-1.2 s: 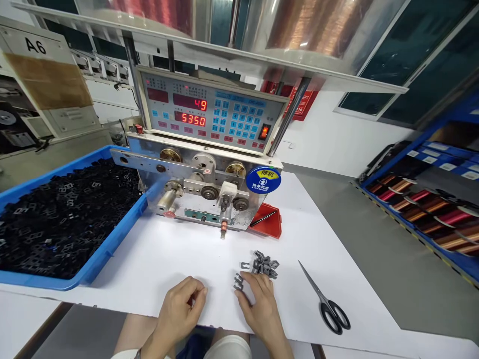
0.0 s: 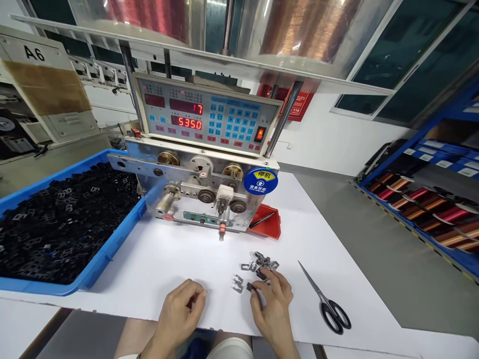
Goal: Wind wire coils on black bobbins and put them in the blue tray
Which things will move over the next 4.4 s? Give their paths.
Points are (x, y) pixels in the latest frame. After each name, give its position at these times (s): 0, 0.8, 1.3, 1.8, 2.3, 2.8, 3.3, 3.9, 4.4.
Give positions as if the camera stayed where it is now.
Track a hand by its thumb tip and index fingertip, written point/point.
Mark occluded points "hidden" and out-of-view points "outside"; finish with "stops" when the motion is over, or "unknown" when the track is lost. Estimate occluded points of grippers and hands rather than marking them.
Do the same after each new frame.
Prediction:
black bobbin wound with copper wire: (222, 228) (222, 228) (222, 228) (221, 230) (222, 229) (221, 231) (222, 251) (210, 279) (208, 281)
grey U-shaped core: (237, 287) (237, 287) (237, 287) (231, 285) (224, 282) (218, 280) (228, 243) (218, 263) (212, 276)
left hand: (202, 290)/(201, 302) (202, 290)/(200, 303) (203, 290)/(199, 302) (229, 218)/(221, 224) (231, 220)/(222, 226) (232, 219)/(221, 222) (229, 247)/(224, 247) (209, 276)/(211, 273) (209, 282)/(213, 268)
right hand: (256, 288)/(252, 286) (257, 284)/(255, 283) (252, 282)/(253, 275) (224, 232)/(214, 237) (222, 236)/(217, 239) (223, 271)/(218, 280) (226, 228)/(229, 235) (214, 280)/(211, 282) (217, 282)/(207, 278)

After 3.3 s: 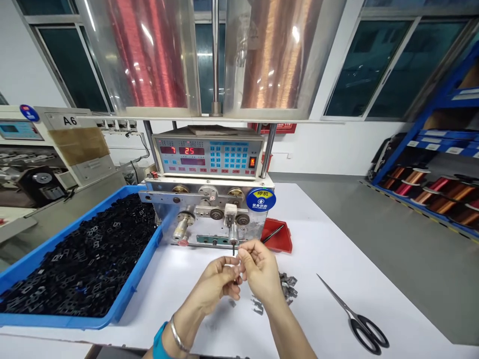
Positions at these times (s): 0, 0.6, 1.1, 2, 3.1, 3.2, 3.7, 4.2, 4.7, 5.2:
black bobbin wound with copper wire: (237, 271) (229, 303) (227, 306) (227, 307) (221, 308) (223, 308) (238, 308) (240, 310) (244, 307) (240, 319)
grey U-shaped core: (240, 261) (235, 284) (231, 300) (232, 307) hidden hidden hidden hidden hidden hidden
left hand: (241, 266)/(237, 267) (227, 298)/(229, 296) (228, 305)/(231, 290) (227, 310)/(227, 300) (223, 311)/(227, 310) (223, 307)/(227, 300) (234, 301)/(234, 311) (242, 305)/(243, 303) (251, 302)/(249, 308) (249, 301)/(247, 311)
right hand: (236, 248)/(239, 254) (233, 302)/(230, 305) (236, 305)/(226, 302) (235, 313)/(229, 312) (223, 313)/(220, 305) (226, 311)/(221, 306) (236, 310)/(239, 316) (237, 313)/(241, 319) (242, 306)/(243, 301) (304, 287)/(303, 280)

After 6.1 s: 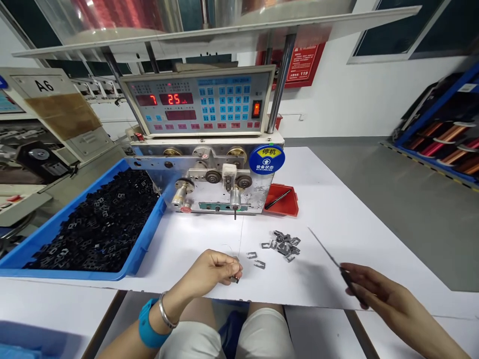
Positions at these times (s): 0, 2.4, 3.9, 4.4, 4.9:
black bobbin wound with copper wire: (235, 276) (196, 249) stops
black bobbin: hidden (133, 232) (216, 244) (234, 221) (236, 219)
black-handled scissors: (344, 272) (367, 272) stops
left hand: (242, 265)/(242, 276) (132, 234)/(133, 226) (215, 247)/(216, 239) (239, 225)/(236, 217) (238, 221)/(236, 217)

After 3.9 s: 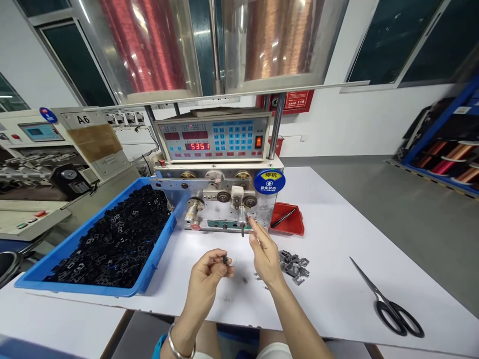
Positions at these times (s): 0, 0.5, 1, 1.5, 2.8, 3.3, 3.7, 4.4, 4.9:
black bobbin: (226, 260) (242, 238) (244, 236) (242, 235) (241, 227) stops
small metal spindle clip: (245, 279) (245, 279) (245, 279) hidden (242, 234) stops
left hand: (226, 263)/(226, 256) (247, 242)/(244, 234) (247, 238)/(245, 234) (245, 241)/(242, 235) (241, 225)/(234, 221) (241, 226)/(233, 221) (242, 228)/(234, 223) (246, 231)/(237, 229) (240, 230)/(237, 236)
right hand: (251, 235)/(248, 218) (256, 230)/(247, 220) (263, 281)/(258, 277) (250, 279)/(244, 280) (244, 237)/(242, 248) (243, 237)/(238, 243) (311, 271)/(312, 259) (257, 227)/(252, 236) (249, 232)/(248, 219)

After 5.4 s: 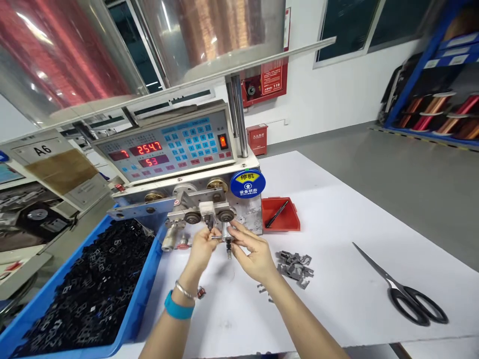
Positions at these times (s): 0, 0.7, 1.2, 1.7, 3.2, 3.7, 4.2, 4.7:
black bobbin wound with copper wire: (201, 292) (201, 292) (201, 292) (201, 292) (201, 292) (199, 293) (204, 291) (210, 324)
left hand: (226, 233)/(219, 240) (219, 232)/(213, 241) (220, 230)/(213, 241) (220, 230)/(215, 240) (172, 289)/(170, 304) (193, 298)/(201, 281) (200, 300)/(205, 292) (208, 327)/(206, 337)
right hand: (234, 244)/(227, 227) (234, 245)/(226, 227) (233, 245)/(226, 228) (234, 245)/(225, 229) (240, 235)/(246, 243) (217, 319)/(218, 330) (216, 320)/(220, 332) (214, 347)/(206, 320)

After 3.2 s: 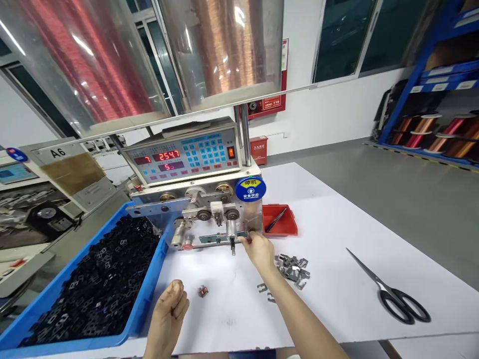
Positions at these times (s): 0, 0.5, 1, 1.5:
black bobbin wound with copper wire: (203, 291) (201, 291) (206, 291) (212, 318)
left hand: (180, 282)/(177, 297) (196, 294)/(205, 279) (204, 297)/(208, 289) (213, 315)/(210, 326)
right hand: (242, 237)/(247, 245) (220, 314)/(220, 324) (219, 315)/(222, 327) (218, 333)/(212, 309)

